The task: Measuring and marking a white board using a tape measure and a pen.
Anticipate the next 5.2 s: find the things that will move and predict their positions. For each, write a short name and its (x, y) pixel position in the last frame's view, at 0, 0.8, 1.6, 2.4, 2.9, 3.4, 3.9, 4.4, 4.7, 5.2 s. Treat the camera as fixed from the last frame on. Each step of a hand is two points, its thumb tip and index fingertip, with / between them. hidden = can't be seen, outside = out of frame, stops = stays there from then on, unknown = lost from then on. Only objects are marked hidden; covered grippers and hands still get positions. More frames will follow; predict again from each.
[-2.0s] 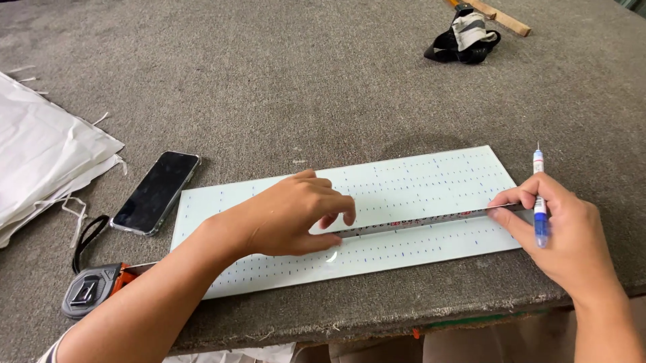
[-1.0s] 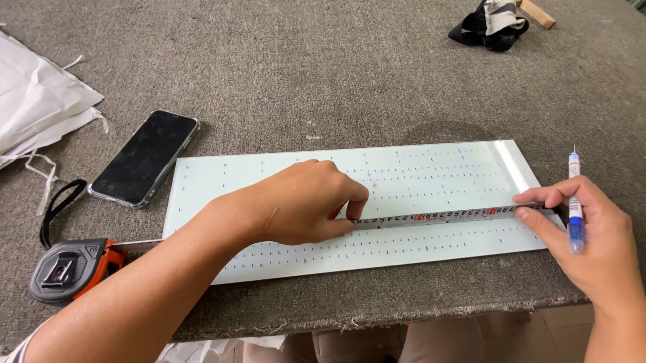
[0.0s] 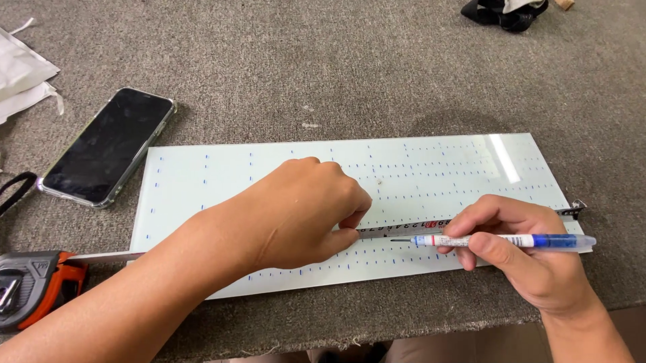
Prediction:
blue and white marker pen: (500, 241) (489, 246) (485, 245) (495, 243) (493, 243) (497, 244) (504, 242) (502, 241) (508, 241) (511, 240)
right hand: (474, 238)/(453, 236) (453, 242)/(449, 241) (449, 244)/(447, 242) (458, 236)/(457, 244) (456, 238)/(452, 242) (461, 237)/(461, 246) (469, 233)/(465, 243) (466, 233)/(463, 241) (472, 233)/(470, 244) (474, 230)/(473, 245)

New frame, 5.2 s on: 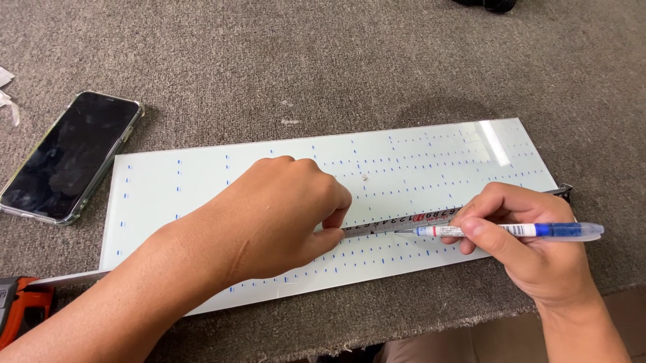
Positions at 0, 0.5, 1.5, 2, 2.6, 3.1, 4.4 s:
blue and white marker pen: (503, 231) (502, 231) (510, 229) (512, 229) (521, 226) (520, 226) (529, 226)
right hand: (465, 223)/(464, 238) (464, 223)/(463, 237) (473, 223)/(471, 234) (475, 222)/(473, 235) (482, 218)/(479, 234) (481, 219)/(478, 234) (489, 219)/(485, 232)

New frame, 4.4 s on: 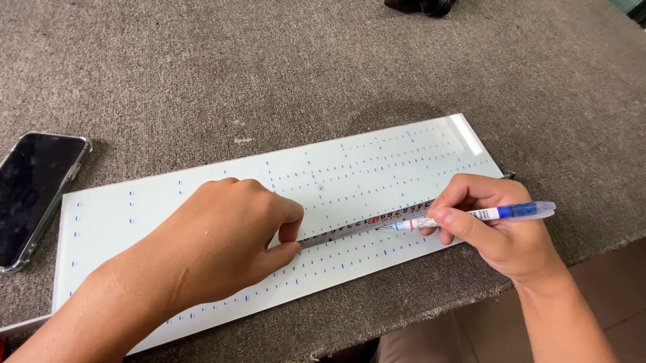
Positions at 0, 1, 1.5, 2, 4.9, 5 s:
blue and white marker pen: (472, 216) (483, 215) (482, 216) (533, 202) (568, 71) (575, 73)
orange and gray tape measure: (373, 220) (374, 221) (375, 221) (370, 217) (368, 232) (368, 232)
right hand: (436, 213)/(436, 226) (447, 212)/(447, 225) (447, 212)/(448, 226) (516, 179)/(495, 195) (595, 33)/(545, 62) (591, 41)/(552, 63)

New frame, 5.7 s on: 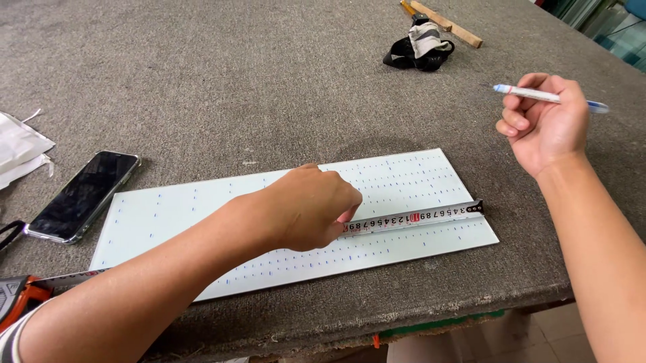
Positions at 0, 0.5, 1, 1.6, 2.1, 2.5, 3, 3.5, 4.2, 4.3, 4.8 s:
blue and white marker pen: (547, 97) (480, 209) (440, 233) (434, 233) (433, 234) (434, 234) (442, 231) (441, 231) (450, 226) stops
left hand: (333, 215)/(335, 226) (323, 221)/(335, 233) (329, 226)/(336, 224) (324, 224)/(327, 228) (321, 225)/(330, 227) (318, 225)/(330, 228) stops
right hand: (542, 85)/(523, 88) (447, 213)/(441, 213) (401, 237)/(405, 232) (404, 234)/(410, 240) (402, 236)/(407, 241) (402, 234)/(409, 242) (410, 229)/(422, 239) (407, 230)/(418, 239) (417, 225)/(425, 233) (418, 228)/(426, 231) (418, 233)/(430, 237)

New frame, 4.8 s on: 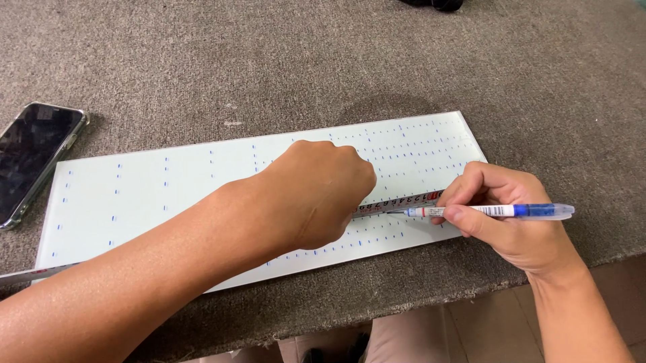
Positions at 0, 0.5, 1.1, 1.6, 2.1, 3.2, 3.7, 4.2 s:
blue and white marker pen: (485, 211) (484, 211) (495, 209) (493, 209) (494, 208) (501, 205) (502, 205) (511, 204)
right hand: (446, 212)/(459, 216) (445, 212)/(459, 216) (457, 208)/(469, 213) (453, 208)/(466, 214) (454, 208)/(467, 213) (464, 207)/(474, 210) (464, 208)/(473, 210) (473, 202)/(485, 209)

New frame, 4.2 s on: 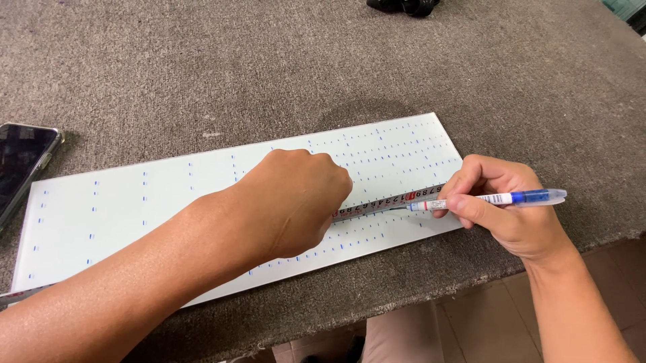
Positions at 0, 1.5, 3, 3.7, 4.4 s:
blue and white marker pen: (483, 201) (491, 199) (497, 196) (512, 191) (541, 201)
orange and gray tape measure: (337, 216) (336, 215) (335, 215) (335, 214) (372, 216)
left hand: (307, 204)/(308, 213) (308, 202)/(303, 215) (312, 204)/(307, 216) (312, 203)/(308, 213) (397, 183)/(396, 160)
right hand: (448, 201)/(460, 207) (455, 201)/(465, 206) (459, 196)/(471, 202) (477, 185)/(490, 192) (511, 189)/(509, 194)

